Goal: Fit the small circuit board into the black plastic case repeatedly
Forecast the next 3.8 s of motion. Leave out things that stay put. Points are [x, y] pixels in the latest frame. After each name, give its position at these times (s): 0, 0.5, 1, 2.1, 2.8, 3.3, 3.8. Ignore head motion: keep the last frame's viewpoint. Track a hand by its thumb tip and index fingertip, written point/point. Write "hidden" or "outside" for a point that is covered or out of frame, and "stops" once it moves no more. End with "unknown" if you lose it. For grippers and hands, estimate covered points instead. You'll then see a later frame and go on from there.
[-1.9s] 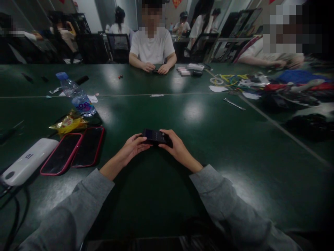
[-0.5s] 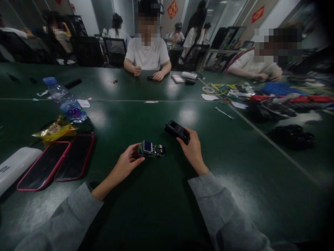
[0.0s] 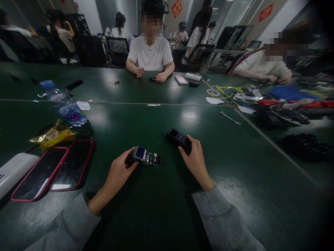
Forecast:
black plastic case: [179, 141] [164, 145] [156, 155] [155, 150] [157, 150] [156, 151] [153, 159]
left hand: [138, 162]/[136, 148] [143, 165]/[139, 152] [148, 161]/[142, 154] [144, 163]/[152, 154] [142, 159]/[143, 145] [141, 158]/[139, 142] [149, 168]/[144, 145]
right hand: [181, 147]/[187, 135] [169, 155]/[173, 140] [162, 163]/[162, 148] [165, 159]/[161, 154] [164, 158]/[167, 141] [163, 159]/[165, 144] [162, 163]/[162, 150]

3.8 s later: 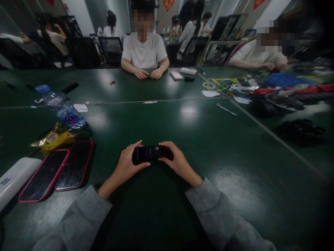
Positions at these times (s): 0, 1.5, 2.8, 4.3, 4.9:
left hand: [148, 163]/[142, 141] [147, 163]/[143, 142] [147, 159]/[145, 145] [145, 154]/[144, 143] [138, 145]/[144, 144]

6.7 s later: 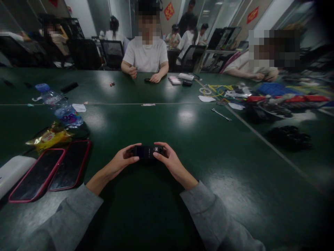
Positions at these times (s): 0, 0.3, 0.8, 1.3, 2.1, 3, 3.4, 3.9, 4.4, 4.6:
black plastic case: [149, 152] [150, 150] [151, 149] [176, 137] [173, 139] [152, 148] [148, 152] [146, 150] [147, 151] [150, 153]
small green circuit board with screen: hidden hidden hidden [147, 149] [148, 149] [135, 147] hidden hidden hidden hidden
left hand: [139, 158]/[141, 144] [140, 156]/[140, 145] [142, 158]/[141, 145] [141, 157]/[139, 144] [141, 154]/[140, 144] [140, 152]/[139, 144] stops
right hand: [155, 154]/[155, 145] [154, 154]/[155, 143] [153, 156]/[155, 143] [176, 141]/[182, 135] [173, 144]/[179, 135] [154, 154]/[155, 141] [151, 160]/[151, 147] [153, 154]/[154, 144] [149, 161]/[152, 144] [149, 163]/[151, 148]

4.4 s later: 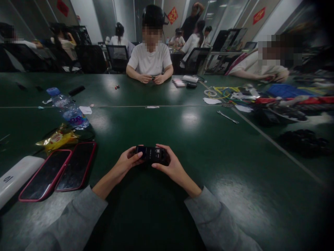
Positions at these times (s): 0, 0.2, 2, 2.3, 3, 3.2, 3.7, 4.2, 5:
black plastic case: [152, 154] [154, 156] [158, 152] [159, 151] [159, 148] [160, 149] [164, 143] [177, 141] [176, 144]
right hand: [153, 165]/[157, 147] [154, 166]/[156, 151] [162, 155]/[163, 148] [162, 154]/[163, 147] [160, 156]/[164, 143] [161, 157]/[164, 144] [165, 152]/[170, 140] [177, 147]/[184, 138] [179, 150]/[182, 139]

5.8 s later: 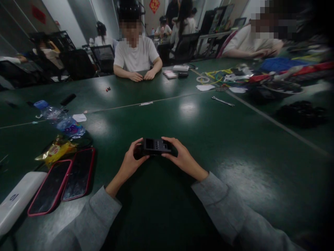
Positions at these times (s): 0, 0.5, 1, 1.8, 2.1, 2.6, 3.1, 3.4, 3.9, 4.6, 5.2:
black plastic case: [157, 146] [152, 147] [154, 147] [152, 142] [150, 139] [151, 140] [151, 140] [151, 140] [151, 140] [151, 141] [171, 120]
left hand: [149, 156]/[143, 139] [144, 150]/[140, 138] [144, 149]/[142, 141] [143, 144]/[143, 138] [141, 140]/[142, 137] [140, 140]/[142, 136] [141, 142]/[141, 136] [142, 143]/[141, 136] [142, 142]/[141, 136] [140, 141]/[140, 134] [135, 137]/[141, 134]
right hand: [164, 154]/[162, 138] [160, 156]/[157, 141] [161, 151]/[160, 139] [157, 142]/[158, 136] [154, 138]/[155, 132] [151, 146]/[153, 133] [150, 147]/[152, 135] [151, 147]/[152, 135] [151, 146]/[152, 134] [151, 146]/[152, 134] [169, 130]/[177, 119]

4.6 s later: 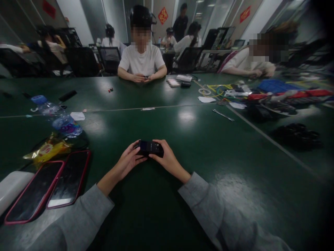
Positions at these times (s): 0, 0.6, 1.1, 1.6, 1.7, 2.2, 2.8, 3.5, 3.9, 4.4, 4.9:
black plastic case: [151, 149] [175, 131] [179, 138] [178, 140] [177, 140] [178, 140] [154, 146] [152, 150] [152, 149] [153, 150] [155, 148]
small green circuit board with screen: hidden [149, 148] [150, 149] [150, 149] [149, 148] [149, 149] [142, 151] hidden hidden hidden hidden
right hand: [151, 155]/[153, 142] [171, 140]/[180, 129] [176, 143]/[184, 136] [175, 145]/[184, 134] [175, 146]/[185, 134] [177, 146]/[183, 136] [157, 154]/[157, 139] [154, 158]/[155, 143] [157, 151]/[158, 141] [157, 151]/[156, 142] [155, 153]/[158, 141]

